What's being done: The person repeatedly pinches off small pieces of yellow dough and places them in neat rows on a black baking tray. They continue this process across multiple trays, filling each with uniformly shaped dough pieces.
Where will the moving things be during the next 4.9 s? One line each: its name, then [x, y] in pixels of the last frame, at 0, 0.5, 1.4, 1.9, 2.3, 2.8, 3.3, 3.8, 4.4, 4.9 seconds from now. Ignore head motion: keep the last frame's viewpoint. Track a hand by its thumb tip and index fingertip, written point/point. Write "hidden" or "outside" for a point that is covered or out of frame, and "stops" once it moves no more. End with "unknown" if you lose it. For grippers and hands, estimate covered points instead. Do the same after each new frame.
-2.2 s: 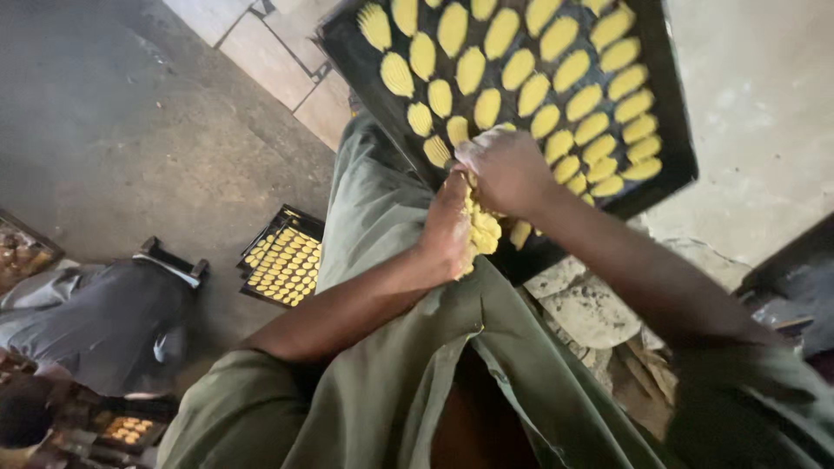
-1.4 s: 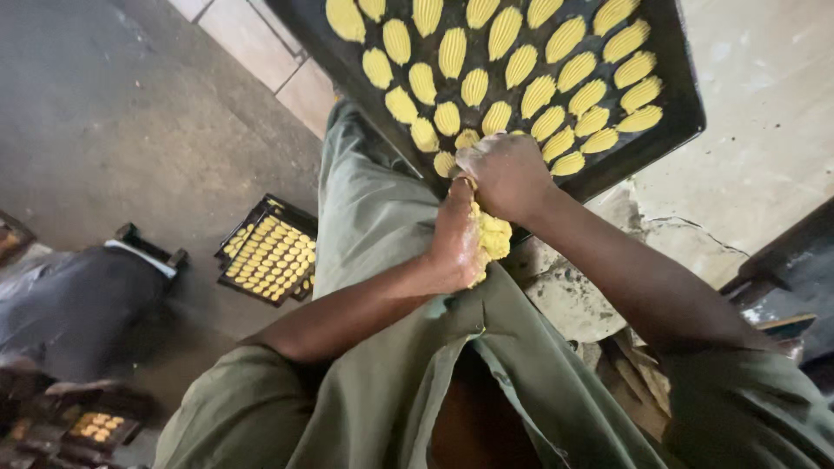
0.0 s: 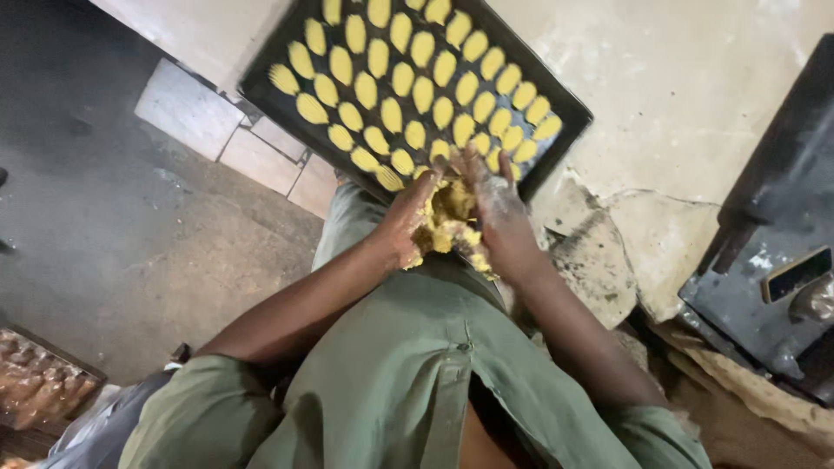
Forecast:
black baking tray full of dough pieces: [414, 94] [414, 94] [414, 94] [414, 94] [414, 94] [414, 94] [414, 94] [443, 103] stops
metal piping nozzle with yellow dough: [446, 198] [358, 161] [354, 138] [438, 168] [399, 99] [381, 110] [406, 171] [463, 164] [517, 197] [472, 179]
left hand: [429, 172]/[457, 172] [346, 136]/[378, 139] [332, 118]/[372, 115] [431, 135]/[459, 150] [399, 86]/[416, 109] [383, 87]/[395, 122] [408, 151]/[422, 169] [461, 165]/[469, 153] [524, 208]/[517, 182] [473, 178]/[479, 187]
right hand: [468, 198]/[470, 152] [386, 150]/[361, 120] [382, 141]/[374, 114] [450, 212]/[490, 153] [390, 161]/[445, 94] [381, 185]/[421, 102] [406, 219]/[453, 154] [485, 190]/[579, 181] [569, 158]/[578, 148] [545, 150]/[540, 126]

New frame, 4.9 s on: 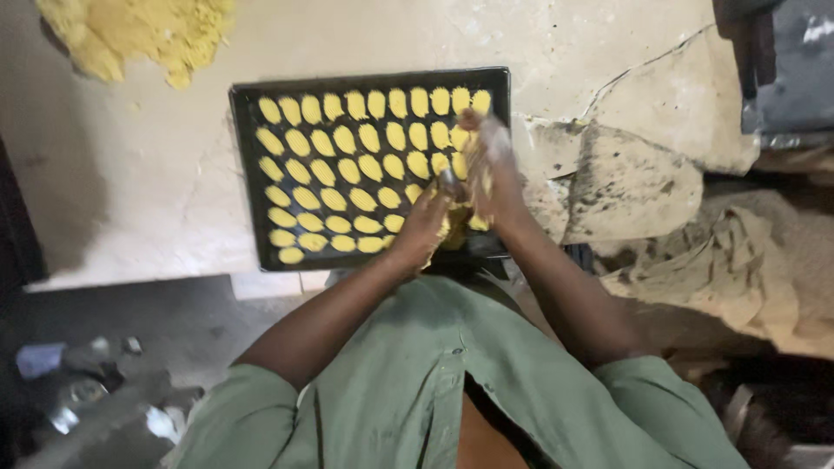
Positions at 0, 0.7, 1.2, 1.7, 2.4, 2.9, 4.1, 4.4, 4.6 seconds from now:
black baking tray full of dough pieces: [374, 169] [408, 159] [466, 295] [458, 414] [492, 395] stops
metal piping nozzle with yellow dough: [450, 189] [280, 226] [416, 286] [448, 340] [447, 330] [435, 322] [209, 263] [161, 289] [154, 280]
left hand: [448, 190]/[462, 188] [273, 197]/[322, 225] [405, 309]/[425, 303] [420, 362]/[435, 347] [448, 343]/[444, 325] [427, 335]/[439, 336] [209, 262]/[227, 252] [153, 278]/[175, 270] [147, 269]/[160, 257]
right hand: [469, 138]/[457, 117] [521, 193]/[539, 198] [432, 393]/[437, 392] [457, 422]/[455, 422] [448, 394]/[453, 390] [471, 336]/[467, 331] [164, 253]/[150, 228] outside outside

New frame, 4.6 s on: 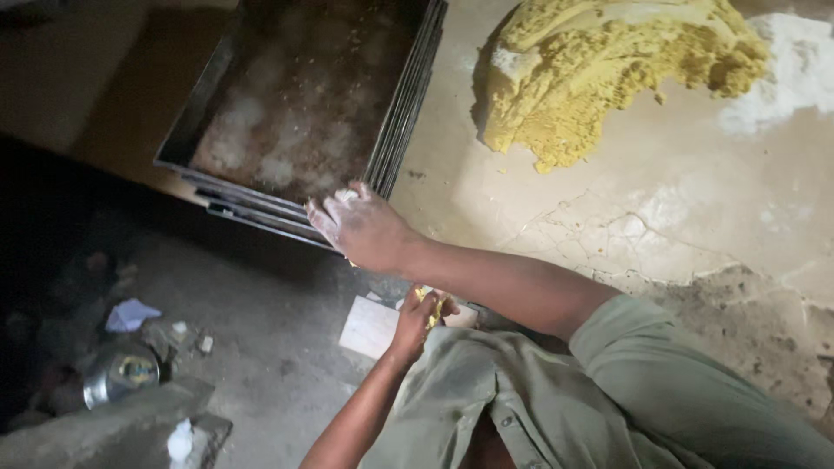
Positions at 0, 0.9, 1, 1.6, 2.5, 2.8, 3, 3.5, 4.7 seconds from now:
worn dark baking tray: [302, 91] outside outside [748, 321] [716, 326] stops
metal piping nozzle with yellow dough: [430, 305] [478, 283] [494, 299] [625, 348] [646, 342] [627, 324] [619, 299] [641, 297] [678, 331]
left hand: [437, 294]/[441, 289] [483, 284]/[488, 284] [499, 293]/[503, 299] [637, 346]/[622, 342] [631, 320]/[654, 342] [622, 321]/[633, 327] [612, 288]/[626, 302] [629, 278]/[644, 290] [669, 309]/[680, 319]

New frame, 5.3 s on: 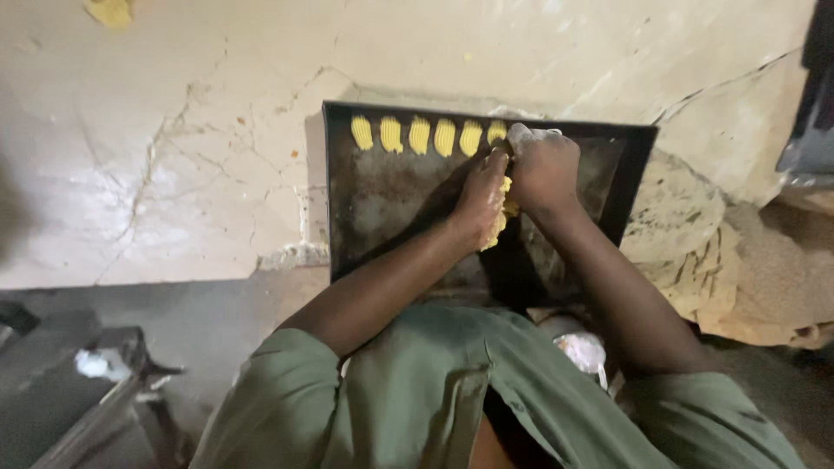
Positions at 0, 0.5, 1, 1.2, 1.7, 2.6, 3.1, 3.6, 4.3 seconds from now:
metal piping nozzle with yellow dough: [503, 169] [514, 200] [524, 178] [534, 192] [538, 164] [472, 246] [338, 254] [271, 218] [270, 251]
left hand: [500, 152]/[513, 169] [510, 180]/[518, 200] [515, 156]/[518, 194] [523, 167]/[536, 184] [531, 146]/[540, 161] [456, 230]/[494, 230] [319, 229]/[361, 237] [231, 193]/[303, 207] [243, 227]/[289, 232]
right hand: [512, 151]/[522, 145] [530, 198]/[533, 177] [533, 175]/[535, 166] [545, 188]/[550, 174] [546, 149]/[554, 150] [558, 249]/[501, 205] [469, 322]/[428, 237] [362, 281]/[361, 216] [273, 288]/[219, 247]

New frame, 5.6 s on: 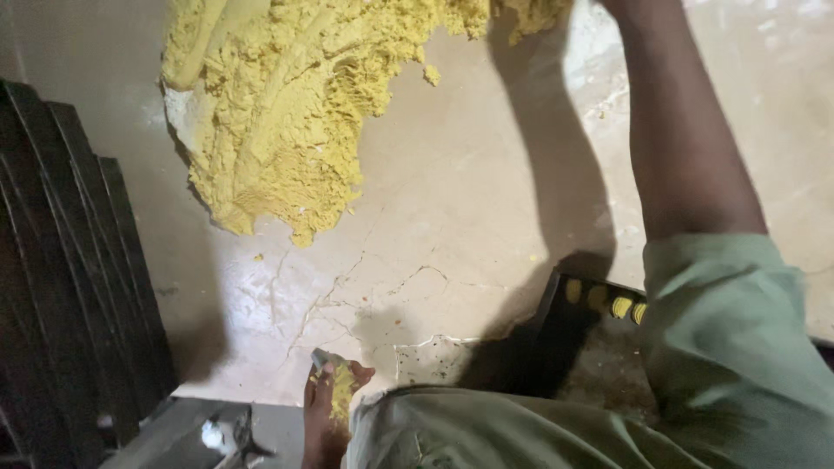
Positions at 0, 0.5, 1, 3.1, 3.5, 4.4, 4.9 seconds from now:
metal piping nozzle with yellow dough: [332, 371] [340, 365] [327, 367] [308, 408] [308, 399] [278, 383] [315, 383]
hand-sized lump of yellow dough: hidden hidden hidden [406, 238] [406, 238] [454, 231] [491, 85]
left hand: [326, 367]/[348, 364] [337, 363]/[354, 362] [322, 365]/[343, 362] [321, 416]/[330, 402] [323, 411]/[323, 390] [272, 380]/[289, 374] [309, 379]/[329, 375]

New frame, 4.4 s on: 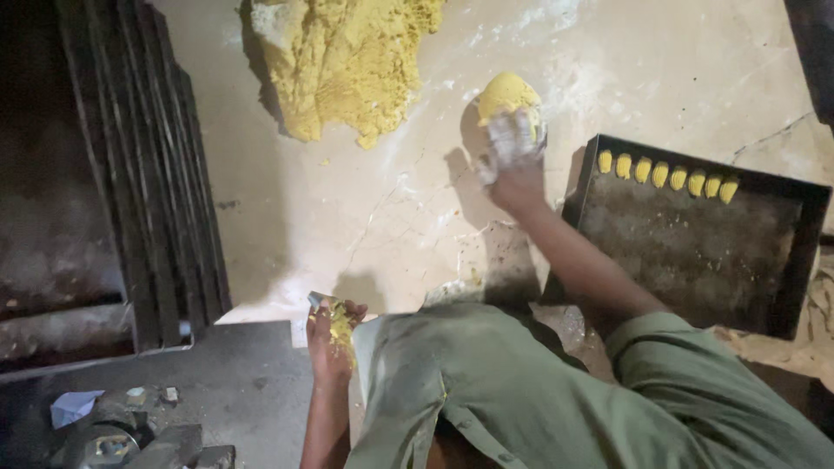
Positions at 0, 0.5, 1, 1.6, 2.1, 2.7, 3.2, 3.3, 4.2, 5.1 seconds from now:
metal piping nozzle with yellow dough: [328, 310] [370, 300] [342, 285] [346, 318] [332, 359] [322, 296] [358, 278] [360, 278] [326, 347] [352, 306]
hand-sized lump of yellow dough: [509, 111] [522, 8] [491, 128] [445, 181] [445, 181] [527, 171] [555, 12] [557, 2] [314, 168] [407, 197]
left hand: [324, 305]/[337, 303] [365, 294]/[381, 294] [341, 278]/[354, 279] [348, 314]/[361, 313] [327, 356]/[344, 352] [321, 289]/[332, 291] [356, 273]/[367, 274] [358, 274]/[369, 275] [327, 346]/[335, 337] [350, 305]/[363, 301]
right hand: [482, 152]/[485, 112] [497, 19]/[511, 15] [525, 105]/[519, 73] [461, 111]/[456, 97] [365, 162]/[378, 117] [488, 194]/[518, 156] unknown

